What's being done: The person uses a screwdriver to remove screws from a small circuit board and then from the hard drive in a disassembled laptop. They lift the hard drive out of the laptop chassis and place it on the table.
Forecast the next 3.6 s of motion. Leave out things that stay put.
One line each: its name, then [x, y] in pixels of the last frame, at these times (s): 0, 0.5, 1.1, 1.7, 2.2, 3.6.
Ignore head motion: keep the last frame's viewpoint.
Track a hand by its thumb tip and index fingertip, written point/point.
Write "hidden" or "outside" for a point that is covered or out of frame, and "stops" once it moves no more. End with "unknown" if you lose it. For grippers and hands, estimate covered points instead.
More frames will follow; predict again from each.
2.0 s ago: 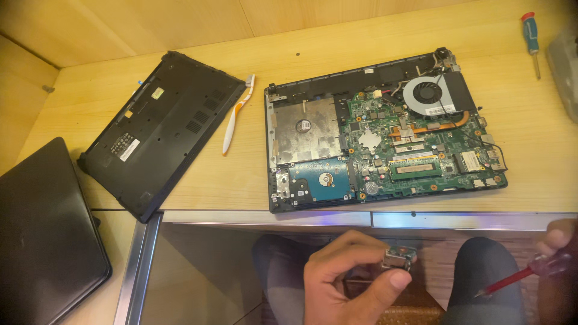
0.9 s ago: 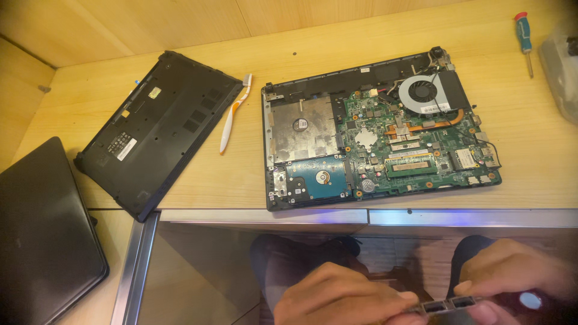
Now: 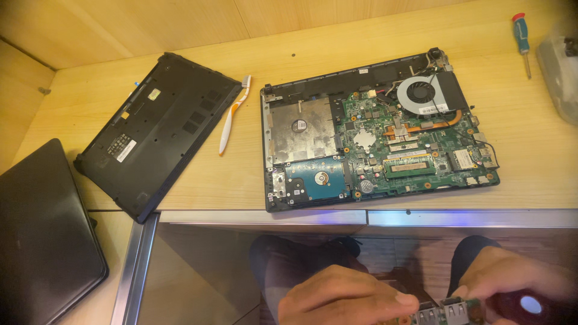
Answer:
red-handled screwdriver: [524, 304] [516, 307] [504, 311] [515, 320] [497, 280] [497, 269]
small green USB circuit board: [444, 314] [444, 317] [426, 294] [435, 307] [435, 288] [340, 208]
left hand: [409, 312]/[415, 302] outside/[430, 319] [404, 288]/[415, 284] [414, 304]/[413, 285] [442, 272]/[430, 259] [325, 210]/[322, 210]
right hand: [457, 298]/[508, 319] outside/[463, 304] [441, 305]/[435, 283] [471, 311]/[442, 286] [450, 279]/[441, 267] [450, 267]/[442, 245]

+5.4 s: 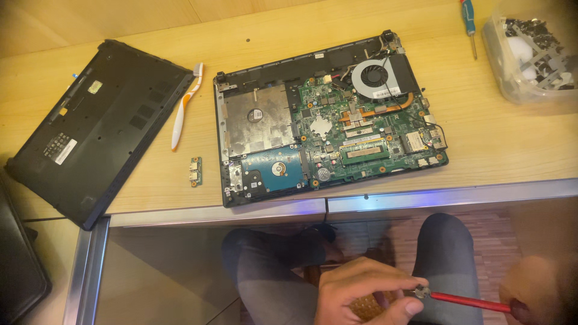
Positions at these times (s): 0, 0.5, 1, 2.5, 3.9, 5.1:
red-handled screwdriver: [501, 307] [500, 301] [484, 277] [471, 265] [469, 260] [468, 274]
left hand: [421, 296]/[421, 281] [421, 287]/[420, 278] [412, 272]/[407, 269] [401, 258]/[402, 267] [408, 258]/[401, 260] [411, 275]/[402, 273]
right hand: [514, 308]/[520, 308] [535, 299]/[540, 290] [574, 270]/[565, 282] [553, 261]/[550, 292] [566, 244]/[558, 275] [542, 261]/[544, 291]

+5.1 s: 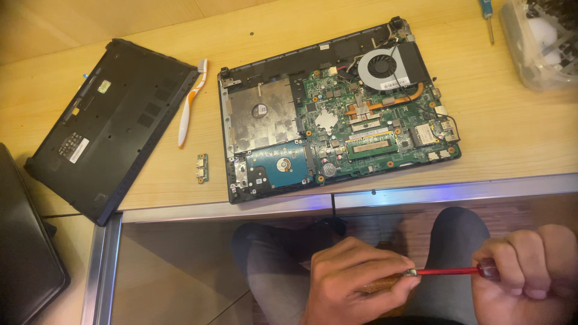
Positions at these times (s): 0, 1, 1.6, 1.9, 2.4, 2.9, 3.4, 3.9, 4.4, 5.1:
red-handled screwdriver: [480, 270] [485, 273] [495, 276] [494, 277] [489, 281] [484, 287] [484, 288] [482, 288] [478, 295] [476, 302]
left hand: [419, 271]/[409, 269] [413, 271]/[411, 271] [417, 270]/[417, 272] [417, 275]/[416, 271] [418, 278]/[415, 270] [412, 275]/[413, 272] [412, 273]/[413, 268] [409, 273]/[412, 266] [408, 274]/[414, 269] [419, 283]/[423, 274]
right hand: [562, 257]/[563, 288] [577, 264]/outside outside outside outside [577, 302]/[574, 323] outside [573, 314]/outside outside outside/[565, 323]

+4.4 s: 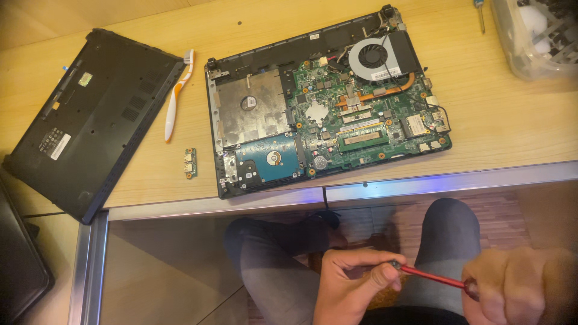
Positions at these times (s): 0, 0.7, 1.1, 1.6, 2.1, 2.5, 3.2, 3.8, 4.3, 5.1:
red-handled screwdriver: [467, 286] [464, 294] [471, 294] [477, 293] [488, 285] [491, 284] hidden hidden hidden [436, 170]
left hand: [398, 267]/[405, 262] [410, 276]/[413, 266] [408, 276]/[412, 271] [412, 280]/[416, 271] [401, 273]/[410, 274] [416, 278]/[420, 278] [336, 204]/[334, 192] [286, 187]/[283, 138] [286, 183]/[282, 149] [278, 195]/[244, 130]
right hand: [547, 320]/[546, 315] outside/[550, 311] [567, 320]/[561, 305] [570, 322]/[570, 305] [577, 315]/outside outside unknown

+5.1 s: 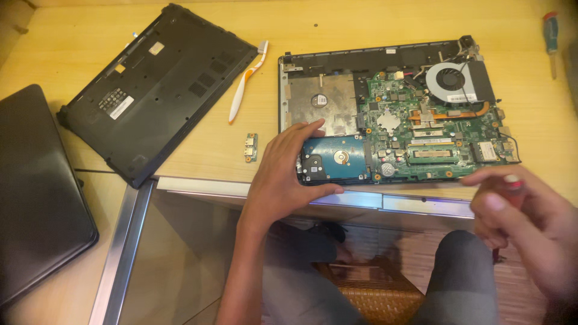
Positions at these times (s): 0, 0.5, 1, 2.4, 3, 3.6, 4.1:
red-handled screwdriver: [511, 191] [486, 153] [425, 137] [418, 133] [421, 135] [464, 170] [494, 180]
tiny black screw: hidden hidden hidden hidden hidden [376, 194] [387, 199]
left hand: [342, 192]/[323, 123] [341, 187]/[323, 130] [341, 187]/[324, 131] [341, 187]/[330, 141] [343, 188]/[327, 135] [375, 195]/[372, 191] [390, 206]/[385, 193]
right hand: [487, 199]/[466, 185] [489, 154]/[477, 135] [417, 147]/[426, 120] [397, 133]/[439, 119] [403, 144]/[439, 117] [451, 166]/[484, 148] [494, 177]/[516, 158]

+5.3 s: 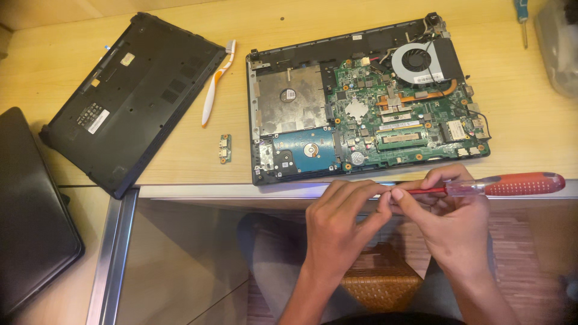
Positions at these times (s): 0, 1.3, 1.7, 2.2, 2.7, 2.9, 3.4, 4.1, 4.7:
red-handled screwdriver: [483, 187] [492, 201] [487, 204] [493, 205] [491, 207] [491, 207] [496, 209] [484, 215] [497, 180]
small green USB circuit board: [225, 148] [225, 148] [225, 148] [200, 149] stops
tiny black screw: [389, 190] [195, 141] [189, 145] [189, 145] hidden hidden hidden hidden hidden
left hand: [385, 192]/[384, 191] [193, 147]/[195, 141] [211, 153]/[205, 146] [193, 154]/[174, 145] [177, 151]/[177, 153] [181, 146]/[176, 150] [181, 143]/[182, 145] [184, 140]/[175, 151] [302, 170]/[292, 136]
right hand: [396, 193]/[427, 185] [414, 205]/[444, 200] [412, 209]/[441, 204] [416, 211]/[446, 205] [413, 212]/[443, 207] [416, 213]/[446, 209] [418, 215]/[448, 209] [412, 223]/[437, 218] [404, 192]/[433, 183]

